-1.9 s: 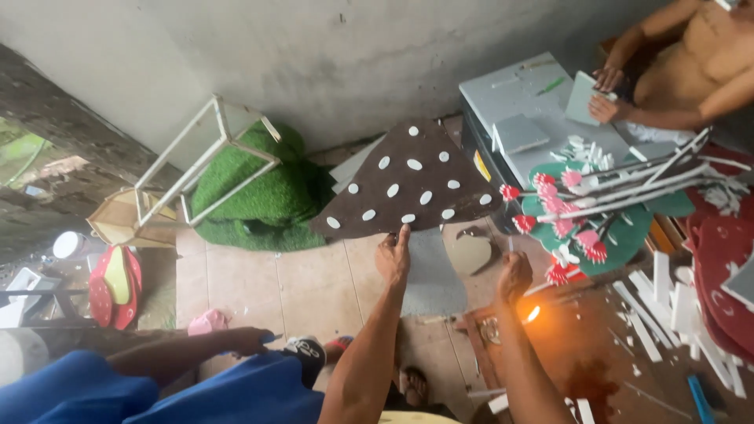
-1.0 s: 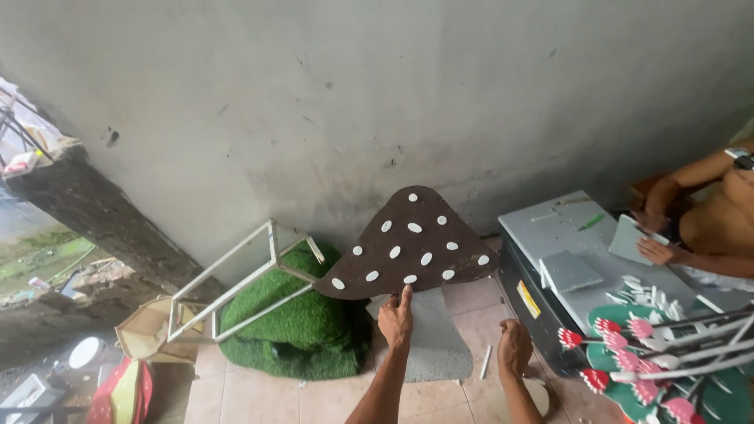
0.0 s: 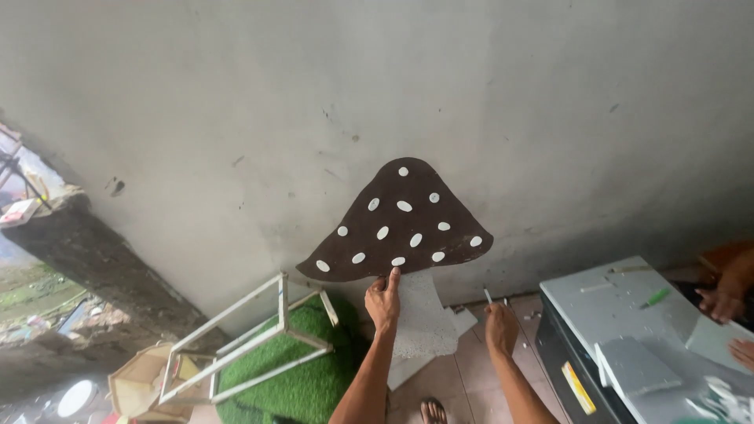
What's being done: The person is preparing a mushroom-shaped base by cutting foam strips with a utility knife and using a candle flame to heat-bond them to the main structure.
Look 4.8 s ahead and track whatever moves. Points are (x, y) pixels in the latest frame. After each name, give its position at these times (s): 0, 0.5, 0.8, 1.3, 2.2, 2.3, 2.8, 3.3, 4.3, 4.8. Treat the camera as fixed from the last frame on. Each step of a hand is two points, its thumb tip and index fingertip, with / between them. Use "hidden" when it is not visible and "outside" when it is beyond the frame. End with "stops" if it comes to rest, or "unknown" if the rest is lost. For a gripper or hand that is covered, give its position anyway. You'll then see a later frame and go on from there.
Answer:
brown foam mushroom with white spots and grey stem: (401, 241) (394, 165) (381, 156) (377, 132) (319, 106) (320, 103) (326, 94) (382, 93) (377, 83) (380, 78)
long translucent glue stick: (489, 299) hidden hidden hidden hidden hidden hidden (434, 151) (386, 129) (389, 123)
left hand: (396, 270)/(393, 295) (383, 199)/(382, 212) (373, 186)/(374, 198) (370, 163)/(371, 175) (321, 147)/(333, 156) (322, 144)/(334, 151) (325, 139)/(334, 153) (377, 131)/(378, 134) (375, 141)/(371, 115) (374, 135)/(372, 109)
right hand: (495, 305)/(486, 312) (443, 222)/(440, 223) (429, 188)/(424, 195) (421, 159)/(419, 170) (397, 120)/(399, 134) (395, 118)/(397, 131) (403, 115)/(402, 123) (428, 146)/(433, 145) (384, 119)/(381, 105) (393, 121)/(384, 102)

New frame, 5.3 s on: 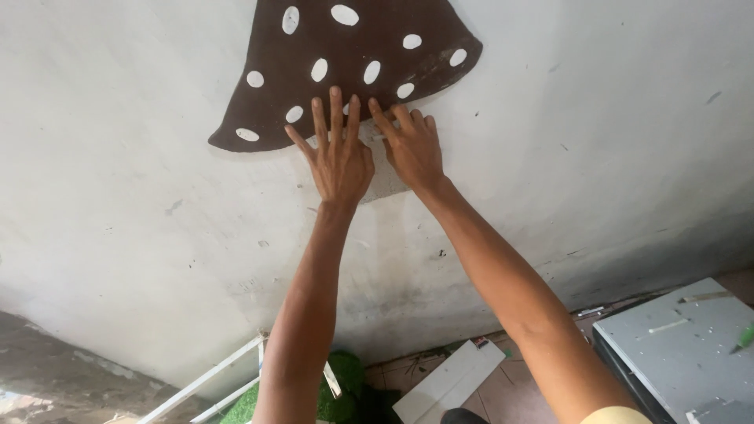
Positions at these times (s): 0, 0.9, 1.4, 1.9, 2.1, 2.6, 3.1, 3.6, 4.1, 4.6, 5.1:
brown foam mushroom with white spots and grey stem: (346, 65) (348, 75) (343, 61) (350, 58) (350, 59) (351, 62) (359, 63) (359, 73) (369, 74) (369, 75) (362, 71)
left hand: (352, 144)/(354, 98) (351, 144)/(363, 102) (343, 137)/(360, 91) (352, 133)/(369, 87) (351, 129)/(368, 84) (351, 134)/(369, 93) (359, 138)/(374, 98) (356, 148)/(372, 105) stops
right hand: (387, 133)/(369, 106) (399, 136)/(377, 108) (406, 140)/(377, 101) (402, 138)/(382, 100) (403, 138)/(380, 99) (403, 151)/(382, 109) (408, 150)/(385, 112) (410, 154)/(388, 116) (406, 159)/(395, 129) (404, 154)/(391, 122) (407, 161)/(396, 132)

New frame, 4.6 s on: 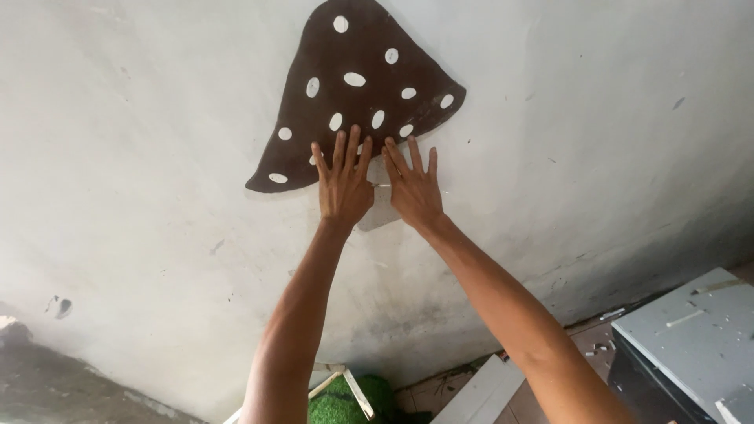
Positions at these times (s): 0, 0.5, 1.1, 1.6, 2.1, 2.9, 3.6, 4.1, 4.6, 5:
brown foam mushroom with white spots and grey stem: (356, 113) (350, 110) (353, 116) (353, 118) (368, 134) (368, 134) (368, 134) (368, 134) hidden hidden
long translucent glue stick: (383, 186) (387, 192) (410, 193) (436, 212) (442, 232) (458, 330) outside outside outside outside
left hand: (359, 179)/(367, 138) (356, 177)/(363, 138) (365, 180)/(372, 145) (370, 185)/(374, 153) (421, 258)/(405, 242) (416, 344)/(370, 294) outside outside outside outside
right hand: (399, 179)/(384, 150) (402, 185)/(389, 159) (414, 186)/(402, 158) (437, 211)/(431, 184) (447, 234)/(446, 213) (456, 336)/(466, 284) outside outside unknown

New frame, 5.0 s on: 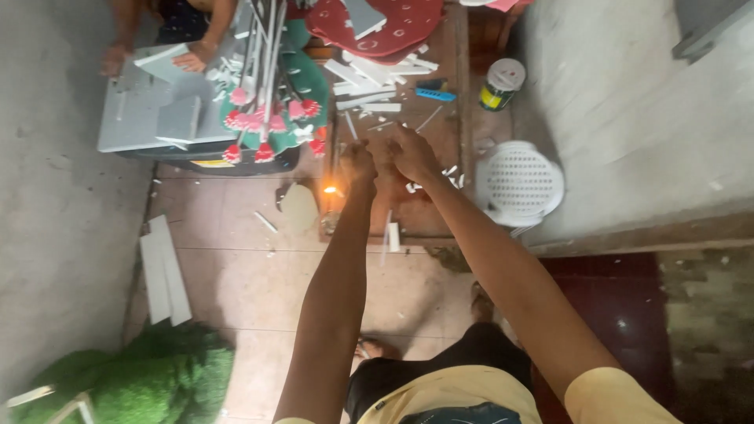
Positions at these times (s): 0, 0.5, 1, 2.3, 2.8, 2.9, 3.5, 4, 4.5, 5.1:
long translucent glue stick: (401, 147) (410, 118) (419, 67) (371, 58) (357, 67) (360, 64) (365, 62) (374, 67) (380, 37) (380, 37)
long white foam strip: (435, 166) (435, 166) (435, 166) (435, 166) (435, 166) (435, 166) (385, 107) (381, 117) (396, 92) (408, 68)
grey foam mushroom stem: (363, 15) (363, 15) (363, 15) (363, 15) (363, 15) (363, 15) (363, 15) (363, 15) (363, 15) outside
left hand: (354, 145)/(364, 142) (405, 138)/(408, 136) (425, 122)/(434, 135) (345, 79)/(339, 86) (363, 92)/(357, 97) (378, 92)/(373, 99) (395, 97)/(386, 106) (386, 102)/(377, 110) (402, 78)/(392, 78) (401, 64)/(391, 61)
right hand: (389, 141)/(395, 122) (413, 113)/(414, 115) (410, 64)/(407, 63) (375, 67)/(371, 71) (361, 77)/(357, 72) (364, 73)/(356, 67) (389, 62)/(391, 60) (379, 72)/(379, 72) outside outside

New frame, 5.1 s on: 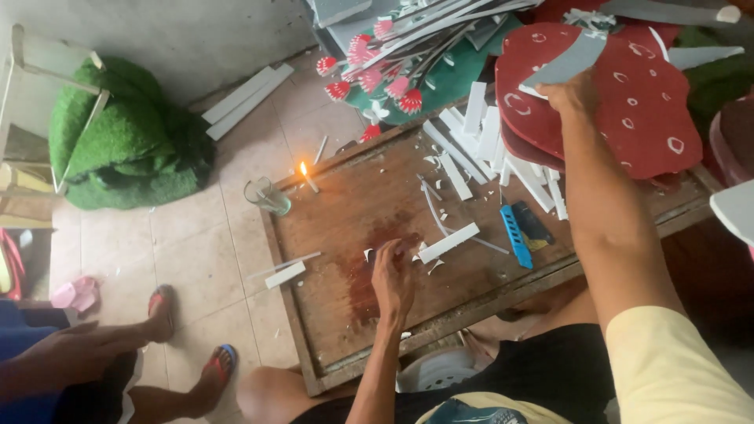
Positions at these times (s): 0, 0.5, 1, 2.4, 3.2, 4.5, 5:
grey foam mushroom stem: (568, 64) (560, 76) (552, 90) (359, 176) (437, 163) (381, 101) (383, 104)
large rounded red mushroom cap: (598, 99) (598, 99) (566, 75) (428, 207) (464, 204) (382, 115) (386, 120)
triangular red mushroom cap: hidden hidden hidden (569, 211) (569, 211) (550, 127) (566, 117)
left hand: (408, 258)/(404, 241) (457, 131)/(450, 127) (485, 120)/(474, 119) (352, 234)/(347, 230) (374, 237)/(371, 235) (318, 186)/(314, 184) (327, 194)/(324, 193)
right hand: (541, 86)/(578, 76) (571, 103)/(582, 102) (565, 111)/(570, 105) (355, 186)/(376, 164) (422, 170)/(445, 153) (536, 142)/(590, 159) (596, 131)/(597, 130)

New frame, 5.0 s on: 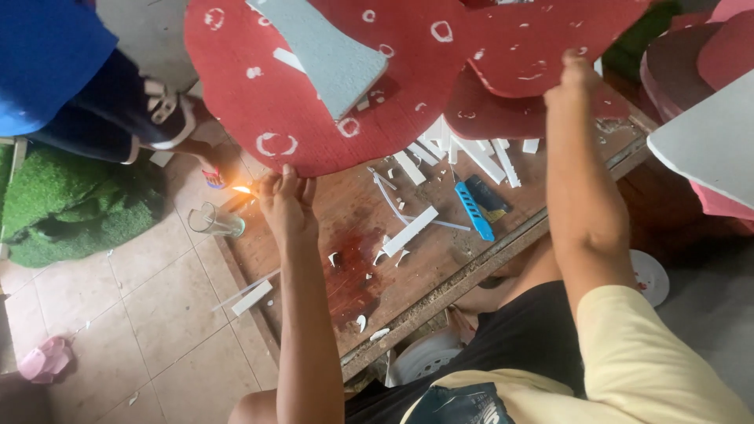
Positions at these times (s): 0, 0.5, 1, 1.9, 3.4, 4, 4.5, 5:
grey foam mushroom stem: (326, 49) (463, 77) (436, 85) (375, 102) stops
large rounded red mushroom cap: (330, 68) (471, 82) (406, 101) stops
triangular red mushroom cap: (544, 38) outside (513, 102) (241, 294) (259, 230) (268, 223) stops
short white foam strip: (252, 298) (252, 298) (252, 298) (252, 298) (252, 298) (252, 298) (241, 273) (307, 239)
blue utility knife: (474, 210) (474, 210) (474, 210) (474, 210) (474, 210) (474, 210) (483, 162) (478, 165)
left hand: (285, 171)/(282, 169) (399, 157)/(395, 159) (358, 214)/(354, 200) (248, 334)/(246, 323) (270, 289)/(276, 286) (226, 276)/(218, 261) (248, 280)/(231, 274) (316, 247)/(310, 241)
right hand: (574, 54)/(575, 53) outside outside (221, 213)/(223, 209) (402, 183)/(411, 180) (389, 201)/(364, 186) (445, 191)/(454, 185) (445, 194)/(459, 180)

